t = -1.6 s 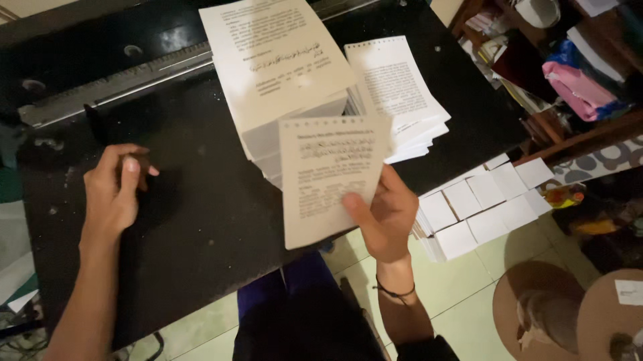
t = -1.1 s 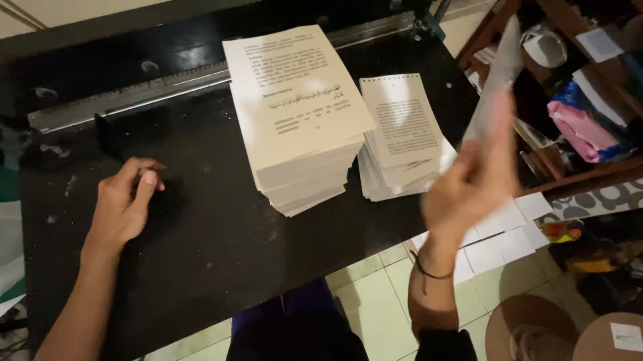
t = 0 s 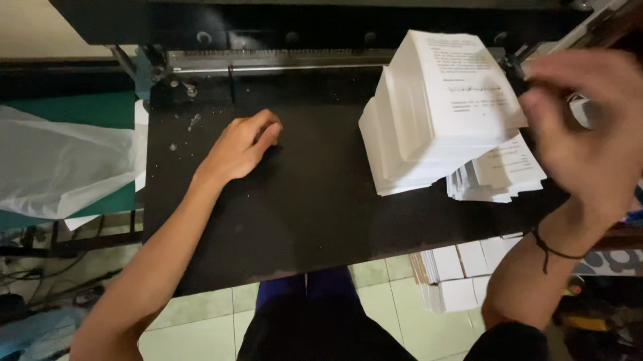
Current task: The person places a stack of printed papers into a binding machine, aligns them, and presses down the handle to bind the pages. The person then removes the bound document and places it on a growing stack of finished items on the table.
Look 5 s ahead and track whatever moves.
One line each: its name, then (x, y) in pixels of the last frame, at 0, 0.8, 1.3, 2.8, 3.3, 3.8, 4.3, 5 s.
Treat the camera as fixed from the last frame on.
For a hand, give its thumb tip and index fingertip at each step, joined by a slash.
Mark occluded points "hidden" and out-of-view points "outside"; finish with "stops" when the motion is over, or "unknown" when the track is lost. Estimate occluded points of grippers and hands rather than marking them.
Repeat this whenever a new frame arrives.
bundle of printed pages: (464, 85) (457, 78) (458, 78) (268, 97) (273, 101) (277, 98) (271, 90) (263, 82)
left hand: (279, 124)/(279, 136) (272, 123)/(273, 133) (274, 123)/(273, 134) (253, 106)/(236, 93) (263, 115)/(250, 94) (265, 118)/(254, 94) (260, 121)/(250, 93) (256, 125)/(253, 111)
right hand: (525, 90)/(535, 72) (451, 134)/(453, 110) (448, 136)/(448, 113) (283, 114)/(298, 75) (273, 121)/(276, 100) (279, 123)/(277, 99) (284, 120)/(289, 91) (276, 95)/(290, 81)

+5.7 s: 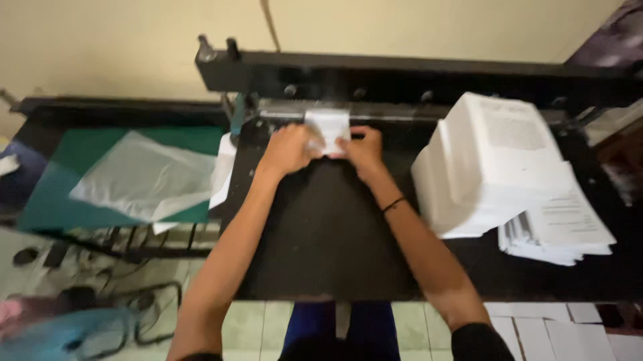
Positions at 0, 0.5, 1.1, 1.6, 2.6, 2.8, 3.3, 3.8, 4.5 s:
bundle of printed pages: (328, 130) (323, 134) (323, 134) (324, 134) (322, 140) (423, 225) (629, 173) (555, 218) (555, 218)
left hand: (320, 154)/(322, 148) (316, 157)/(320, 154) (315, 158)/(320, 152) (316, 157)/(318, 147) (303, 129)/(318, 130) (323, 153)/(345, 151) (373, 192)/(376, 196) (362, 177)/(356, 192) (361, 175)/(347, 191)
right hand: (334, 141)/(347, 133) (333, 141)/(345, 133) (333, 141)/(347, 132) (333, 143)/(348, 133) (338, 155)/(345, 116) (440, 206)/(474, 176) (603, 211)/(629, 175) (538, 180)/(527, 168) (502, 174)/(491, 169)

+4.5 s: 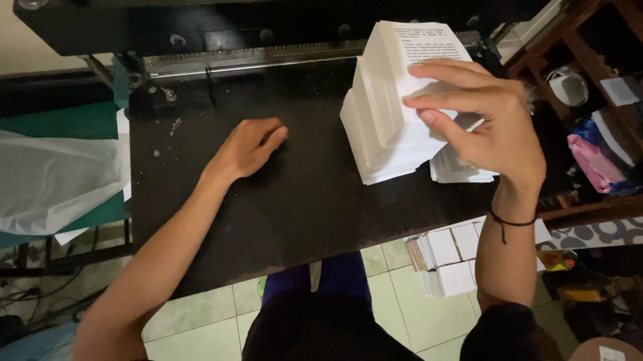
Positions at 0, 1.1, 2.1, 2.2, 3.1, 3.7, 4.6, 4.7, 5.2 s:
bundle of printed pages: (432, 65) (455, 41) (258, 103) (260, 108) (259, 104) (253, 95) (237, 88) stops
left hand: (284, 128)/(273, 148) (286, 137)/(286, 140) (254, 115)/(232, 93) (254, 114)/(237, 95) (253, 119)/(234, 98) (246, 119)/(223, 101) (234, 113)/(234, 115) (232, 113)/(233, 113) (230, 111)/(231, 108)
right hand: (422, 107)/(410, 103) (488, 16)/(512, 32) (251, 118)/(260, 104) (255, 114)/(262, 104) (261, 126)/(262, 100) (267, 120)/(277, 97) (256, 95)/(266, 80) stops

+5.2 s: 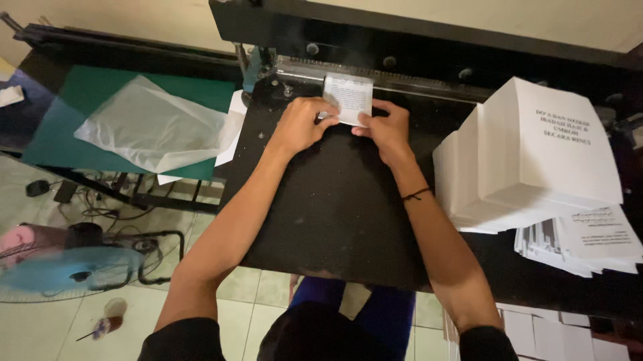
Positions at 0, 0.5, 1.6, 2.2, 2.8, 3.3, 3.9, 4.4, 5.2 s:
bundle of printed pages: (348, 99) (348, 100) (345, 115) (342, 110) (328, 108) outside (599, 232) stops
left hand: (335, 122)/(338, 120) (335, 125)/(338, 117) (325, 95)/(304, 71) (335, 97)/(330, 88) (315, 93)/(323, 84) (360, 135)/(363, 136) (354, 129)/(347, 134) (352, 128)/(345, 132) (349, 129)/(343, 135)
right hand: (361, 116)/(373, 102) (360, 114)/(373, 102) (348, 132)/(350, 116) (334, 117)/(344, 108) (342, 120)/(348, 81) outside outside (541, 187)/(537, 173) (544, 185)/(524, 181)

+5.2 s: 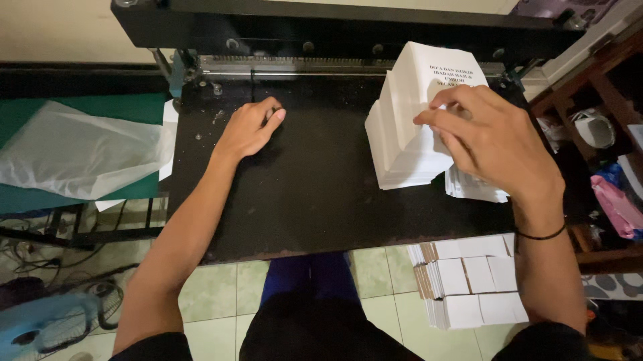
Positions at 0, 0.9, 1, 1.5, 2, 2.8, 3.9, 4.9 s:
bundle of pages with title cover: (449, 82) (458, 74) (372, 88) (285, 83) (287, 86) (280, 96) (277, 88) (276, 86)
left hand: (281, 112)/(277, 120) (328, 111)/(339, 98) (336, 84)/(346, 56) (272, 86)/(259, 57) (283, 98)/(269, 71) (274, 101)/(250, 80) (277, 112)/(275, 109) (266, 107)/(262, 105)
right hand: (438, 121)/(424, 121) (467, 103)/(467, 73) (375, 146)/(388, 113) (290, 90)/(301, 66) (282, 105)/(288, 92) (288, 116)/(304, 93) (291, 101)/(300, 87) (291, 103)/(295, 86)

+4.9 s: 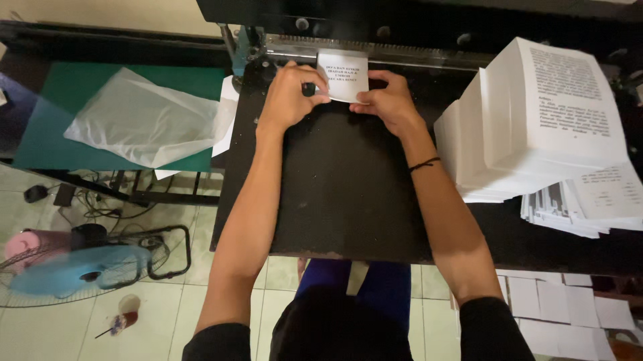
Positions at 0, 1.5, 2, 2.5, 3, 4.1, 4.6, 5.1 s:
bundle of pages with title cover: (344, 76) (340, 64) (397, 108) outside (636, 209) stops
bundle of printed pages: (571, 100) (571, 100) (571, 100) (571, 100) (587, 97) (564, 82) (391, 90) (363, 77)
left hand: (331, 99)/(327, 96) (326, 64)/(329, 60) (356, 88)/(351, 115) (413, 132)/(410, 141) (410, 133)/(404, 146) (404, 130)/(386, 150) (378, 91)/(391, 75) (355, 95)/(352, 63)
right hand: (357, 96)/(363, 76) (346, 76)/(351, 48) (407, 135)/(426, 86) (627, 194)/outside (570, 155)/(565, 140) (559, 139)/(550, 104) (381, 154)/(375, 131) (369, 105)/(374, 84)

